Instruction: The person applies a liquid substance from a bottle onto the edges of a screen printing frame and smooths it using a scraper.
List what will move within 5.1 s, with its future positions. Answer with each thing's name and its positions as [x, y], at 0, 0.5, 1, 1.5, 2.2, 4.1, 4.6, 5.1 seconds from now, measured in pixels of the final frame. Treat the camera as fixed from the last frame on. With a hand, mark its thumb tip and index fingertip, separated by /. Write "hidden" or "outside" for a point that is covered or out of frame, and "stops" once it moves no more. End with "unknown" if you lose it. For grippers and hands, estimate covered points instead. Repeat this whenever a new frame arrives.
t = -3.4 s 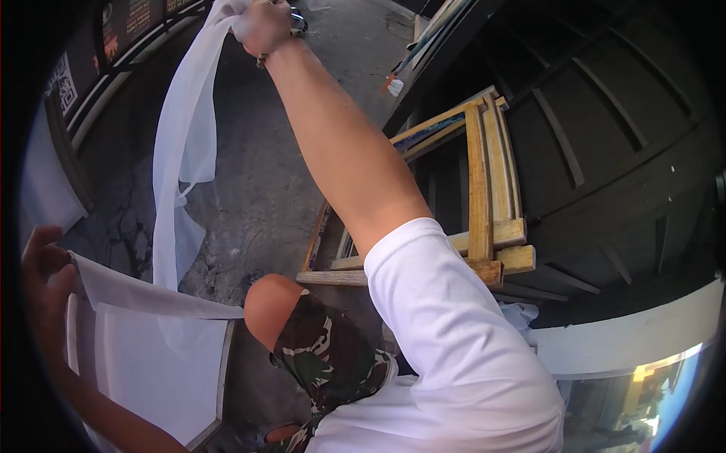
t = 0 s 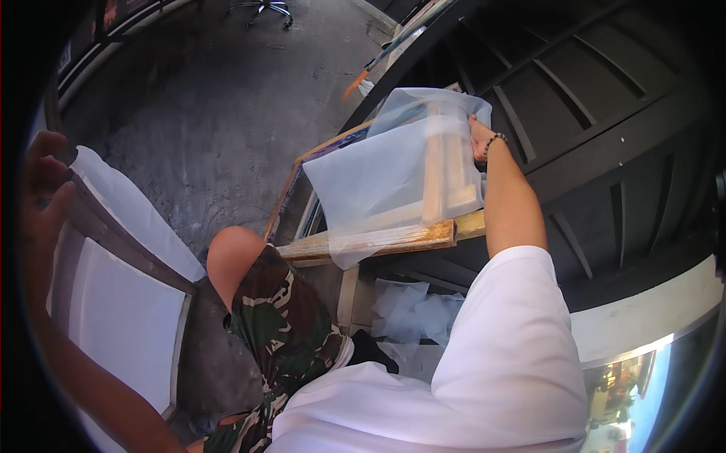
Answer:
metal screen printing frame with white mesh: [125, 311] [118, 322] [115, 383] [126, 418] [142, 442] [98, 414] stops
left hand: [57, 192]/[51, 145] [55, 191]/[51, 150] [40, 212]/[47, 164] unknown
right hand: [454, 105]/[437, 127] [456, 78]/[466, 75] [85, 171]/[83, 122] [109, 235]/[62, 190] [130, 170]/[103, 148] [89, 243]/[106, 225] [132, 215]/[130, 205] [96, 253]/[108, 260]

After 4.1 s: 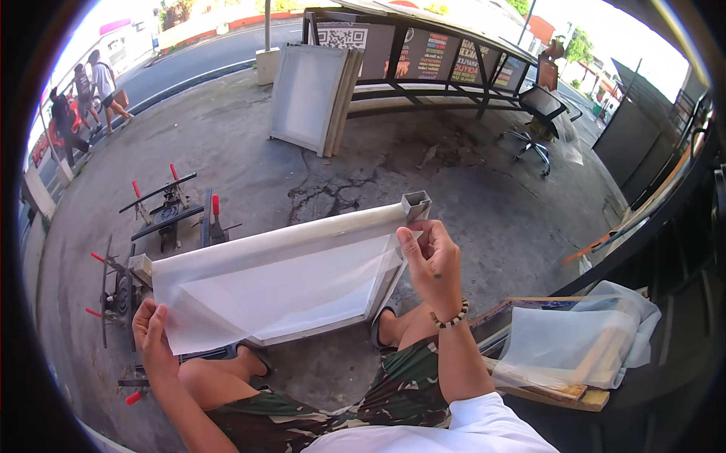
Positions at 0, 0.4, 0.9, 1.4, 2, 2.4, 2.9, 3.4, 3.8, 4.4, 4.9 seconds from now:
metal screen printing frame with white mesh: [284, 277] [288, 277] [284, 278] [282, 277] [288, 275] [286, 280] [287, 287] [288, 286] [277, 293] [267, 294] [266, 295]
left hand: [159, 306]/[157, 308] [154, 310]/[152, 312] [155, 311]/[154, 315] [148, 284]/[160, 281] [147, 292]/[153, 285] [149, 297]/[155, 291] [144, 297]/[152, 292] [143, 300]/[152, 310] [147, 312]/[153, 318] [163, 308]/[172, 314] [161, 313]/[168, 324]
right hand: [403, 232]/[413, 236] [437, 247]/[440, 242] [405, 241]/[401, 250] [416, 250]/[412, 250] [367, 343]/[334, 321] [443, 216]/[394, 238] [406, 230]/[399, 251] [409, 234]/[400, 255] [405, 232]/[410, 257] [436, 236]/[424, 234] [429, 235]/[427, 245]

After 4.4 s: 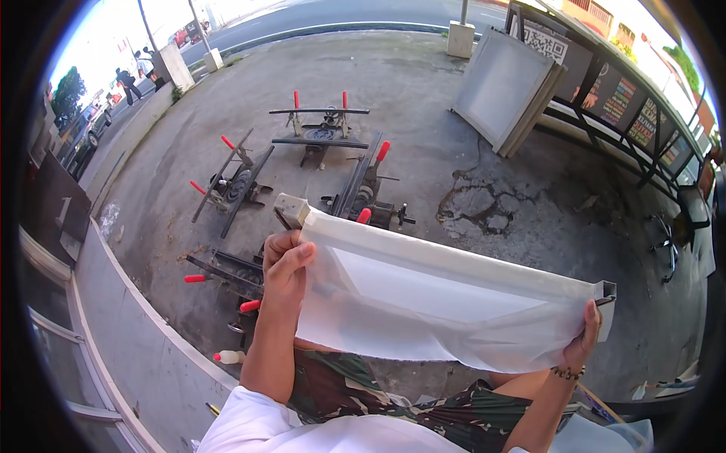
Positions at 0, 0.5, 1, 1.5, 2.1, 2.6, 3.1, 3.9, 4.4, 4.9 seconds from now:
metal screen printing frame with white mesh: [437, 289] [439, 292] [463, 296] [465, 298] [432, 293] [445, 296] [466, 300] [466, 295] [435, 286] [430, 274]
left hand: [307, 247]/[313, 256] [301, 250]/[302, 263] [294, 225]/[295, 241] [283, 233]/[283, 245] [308, 238]/[305, 258] [309, 237]/[298, 260] [297, 228]/[295, 252] [306, 227]/[299, 253] [324, 237]/[319, 258] [326, 248]/[320, 265]
right hand: [593, 309]/[584, 301] [591, 307]/[583, 314] [586, 300]/[576, 330] [584, 305]/[574, 333] [596, 311]/[580, 305] [585, 308]/[579, 322] [579, 302]/[563, 318] [576, 300]/[563, 304] [583, 303]/[571, 302] [572, 304]/[563, 310]

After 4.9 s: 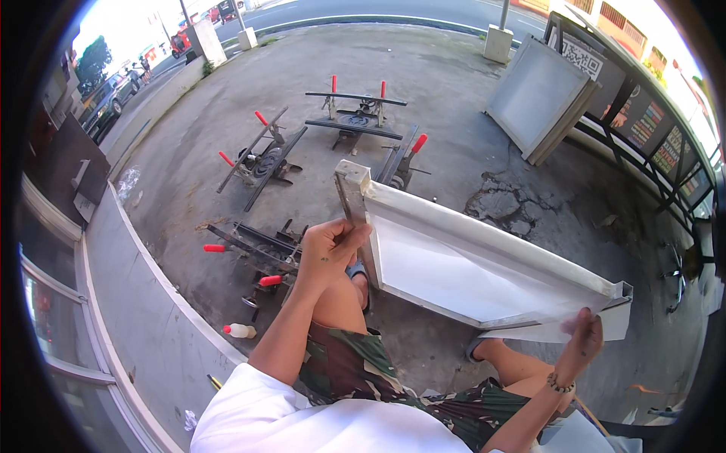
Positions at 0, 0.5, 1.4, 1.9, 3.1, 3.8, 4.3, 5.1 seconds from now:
metal screen printing frame with white mesh: [465, 266] [466, 266] [448, 267] [451, 267] [488, 279] [527, 285] [536, 293] [528, 294]
small dark green scraper: hidden hidden [245, 394] [245, 394] [215, 286] [695, 289] [686, 300] [685, 306]
left hand: [368, 229]/[359, 246] [338, 228]/[334, 233] [326, 173]/[332, 169] [286, 272]/[300, 287] [218, 292]/[210, 290] [605, 264]/[623, 263] [591, 272]/[607, 283] [582, 268]/[598, 280]
right hand: [588, 312]/[578, 317] [584, 314]/[576, 329] [500, 330]/[486, 287] [536, 289]/[523, 272] [584, 340]/[573, 310] [597, 307]/[581, 306] [596, 312]/[580, 311] [593, 313]/[580, 311]

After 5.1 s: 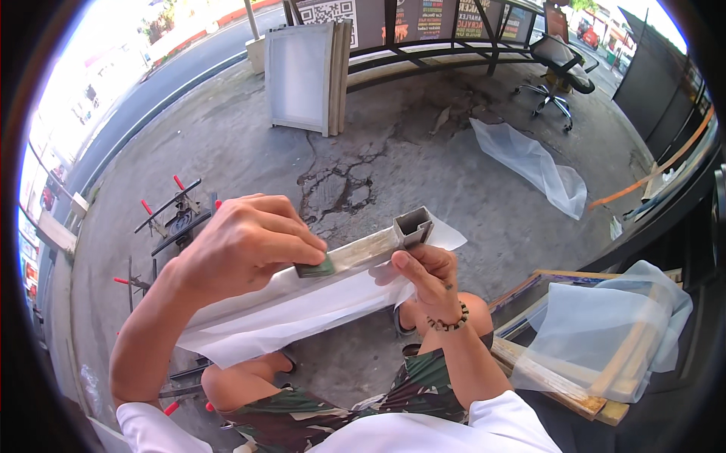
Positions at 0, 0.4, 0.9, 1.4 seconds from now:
metal screen printing frame with white mesh: [301, 304] [299, 307] [292, 310] [286, 314]
small dark green scraper: [316, 266] [286, 285] [292, 259] [254, 271]
left hand: [305, 251]/[328, 249] [296, 256]/[316, 259] [328, 237]/[353, 227] [324, 239]/[347, 232]
right hand: [402, 255]/[387, 263] [400, 255]/[387, 264] [381, 280]/[373, 262] [347, 284]/[341, 280]

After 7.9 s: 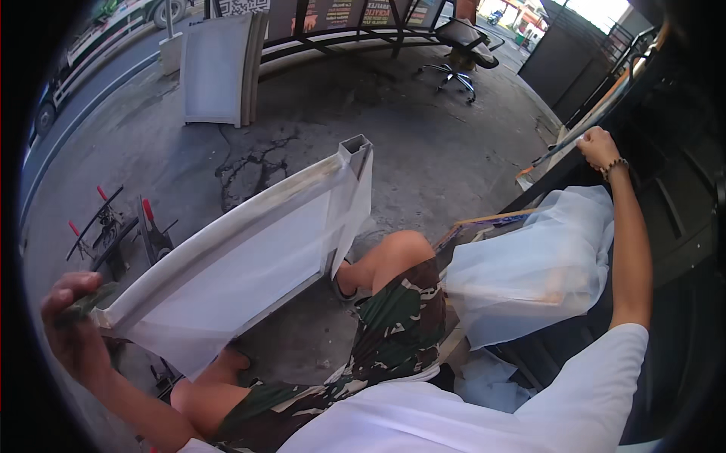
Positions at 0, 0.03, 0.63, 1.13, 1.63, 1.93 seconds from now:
small dark green scraper: [91, 300] [85, 290] [304, 155] [271, 179] [238, 204] [284, 175]
left hand: [82, 311]/[70, 277] [82, 311]/[70, 277] [291, 162]/[306, 147] [299, 188]/[323, 179] [222, 201]/[247, 188] [263, 177]/[283, 166]
right hand: [579, 143]/[586, 152] [561, 123]/[572, 138] [335, 176]/[345, 183] [337, 175]/[329, 175] [342, 173]/[333, 175] [347, 173]/[338, 176]

